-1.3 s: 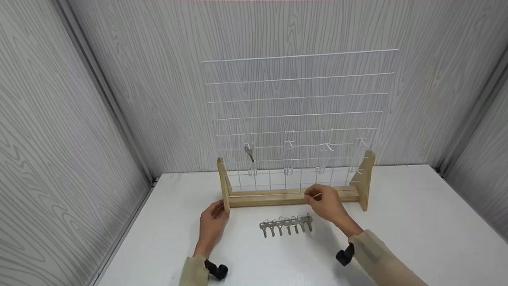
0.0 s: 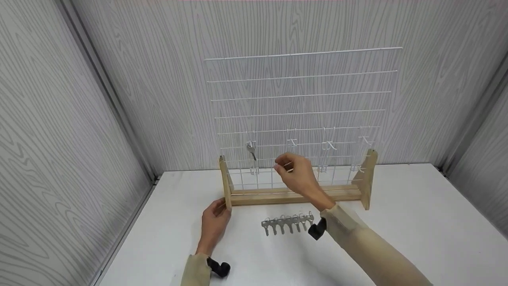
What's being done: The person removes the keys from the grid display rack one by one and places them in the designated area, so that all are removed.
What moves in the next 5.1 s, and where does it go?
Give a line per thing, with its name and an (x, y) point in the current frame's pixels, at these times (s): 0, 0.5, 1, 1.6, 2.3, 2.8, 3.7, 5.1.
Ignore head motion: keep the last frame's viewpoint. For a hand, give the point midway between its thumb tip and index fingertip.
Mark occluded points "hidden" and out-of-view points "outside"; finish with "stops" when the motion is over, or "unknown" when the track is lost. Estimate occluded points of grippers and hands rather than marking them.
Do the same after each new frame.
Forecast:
silver key with ring: (252, 150) (252, 150) (252, 150) (251, 148) (250, 150) (253, 153) (253, 155) (290, 172)
right hand: (272, 161) (262, 148) (250, 140) (248, 139) (248, 140) (249, 142) (252, 143) (289, 159)

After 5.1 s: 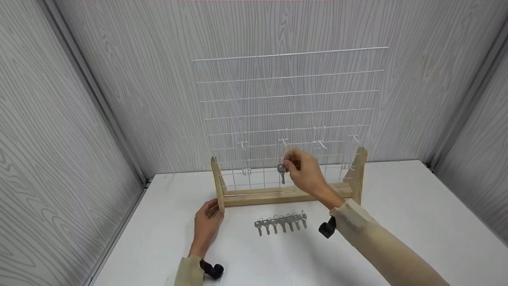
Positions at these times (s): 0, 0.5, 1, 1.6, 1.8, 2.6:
silver key with ring: (282, 172) (293, 180) (301, 190) (307, 202) (308, 207) (312, 217)
right hand: (280, 158) (292, 167) (300, 178) (305, 190) (306, 193) (309, 203)

